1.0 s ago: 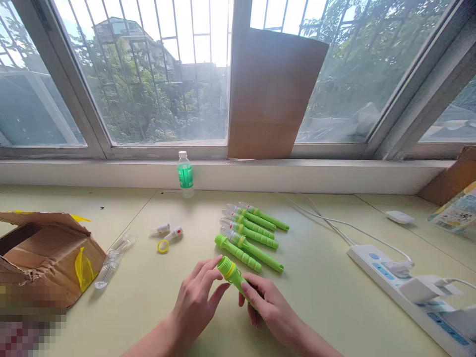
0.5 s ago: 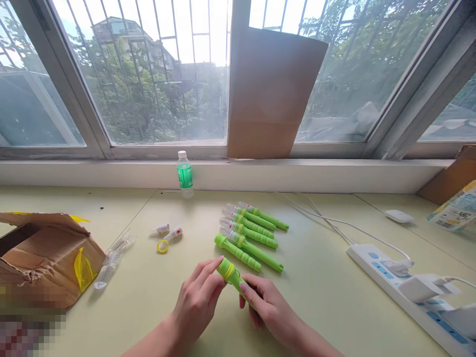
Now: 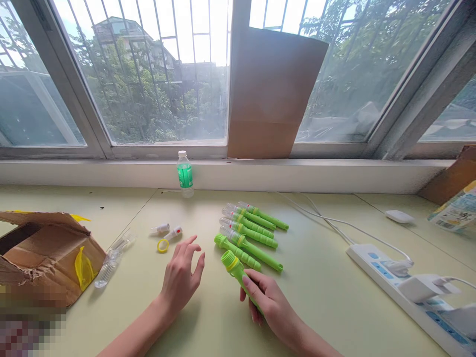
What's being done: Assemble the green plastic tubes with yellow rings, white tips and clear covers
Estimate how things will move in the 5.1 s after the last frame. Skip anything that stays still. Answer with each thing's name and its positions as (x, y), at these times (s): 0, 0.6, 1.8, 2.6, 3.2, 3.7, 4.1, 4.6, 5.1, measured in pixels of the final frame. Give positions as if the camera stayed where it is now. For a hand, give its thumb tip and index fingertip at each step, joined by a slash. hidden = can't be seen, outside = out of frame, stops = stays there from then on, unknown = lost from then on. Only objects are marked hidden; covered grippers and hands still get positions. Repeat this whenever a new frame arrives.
green plastic tube with yellow ring: (240, 276) (240, 276) (239, 280) (245, 276) (245, 276) (244, 274) (240, 294) (241, 280) (239, 279)
white plastic tip: (175, 234) (180, 233) (210, 267) (219, 255) (219, 254) (218, 255) (208, 286) (210, 269) (209, 267)
clear plastic cover: (122, 246) (122, 246) (122, 246) (138, 235) (146, 230) (179, 244) (205, 285) (206, 268) (205, 266)
left hand: (200, 256)/(201, 254) (184, 246)/(186, 245) (213, 263)/(210, 249) (150, 230)/(145, 226) (148, 234)/(145, 228) (178, 239)/(185, 239) (214, 277)/(216, 279) (214, 276)/(215, 259) (214, 274)/(217, 264)
right hand: (242, 276)/(245, 299) (243, 278)/(246, 301) (243, 289)/(237, 280) (244, 285)/(239, 278) (244, 285)/(240, 277) (243, 282)/(240, 275) (243, 300)/(235, 282) (246, 289)/(240, 279) (246, 289)/(243, 278)

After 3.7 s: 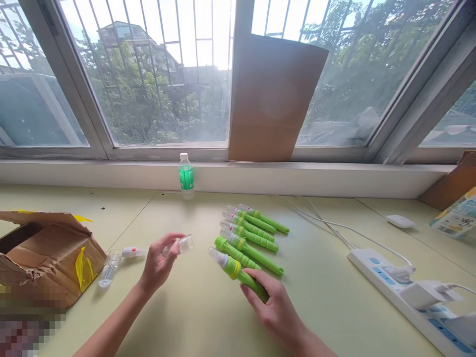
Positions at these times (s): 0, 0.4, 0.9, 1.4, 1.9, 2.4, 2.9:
green plastic tube with yellow ring: (245, 278) (240, 297) (241, 284) (239, 282) (241, 285) (238, 291) (235, 298)
white plastic tip: (219, 258) (209, 289) (210, 272) (210, 270) (212, 274) (208, 285) hidden
clear plastic cover: (180, 246) (206, 288) (207, 271) (206, 269) (208, 273) (204, 284) (209, 293)
left hand: (179, 241)/(185, 240) (214, 280)/(217, 282) (214, 279)/(216, 261) (214, 277)/(217, 267) (216, 279)/(219, 269) (217, 281)/(219, 271) (212, 276)/(207, 294)
right hand: (243, 286)/(241, 278) (244, 304)/(235, 285) (247, 293)/(240, 282) (246, 292)/(243, 282) (251, 288)/(243, 286) (245, 295)/(240, 289) (240, 303)/(240, 308)

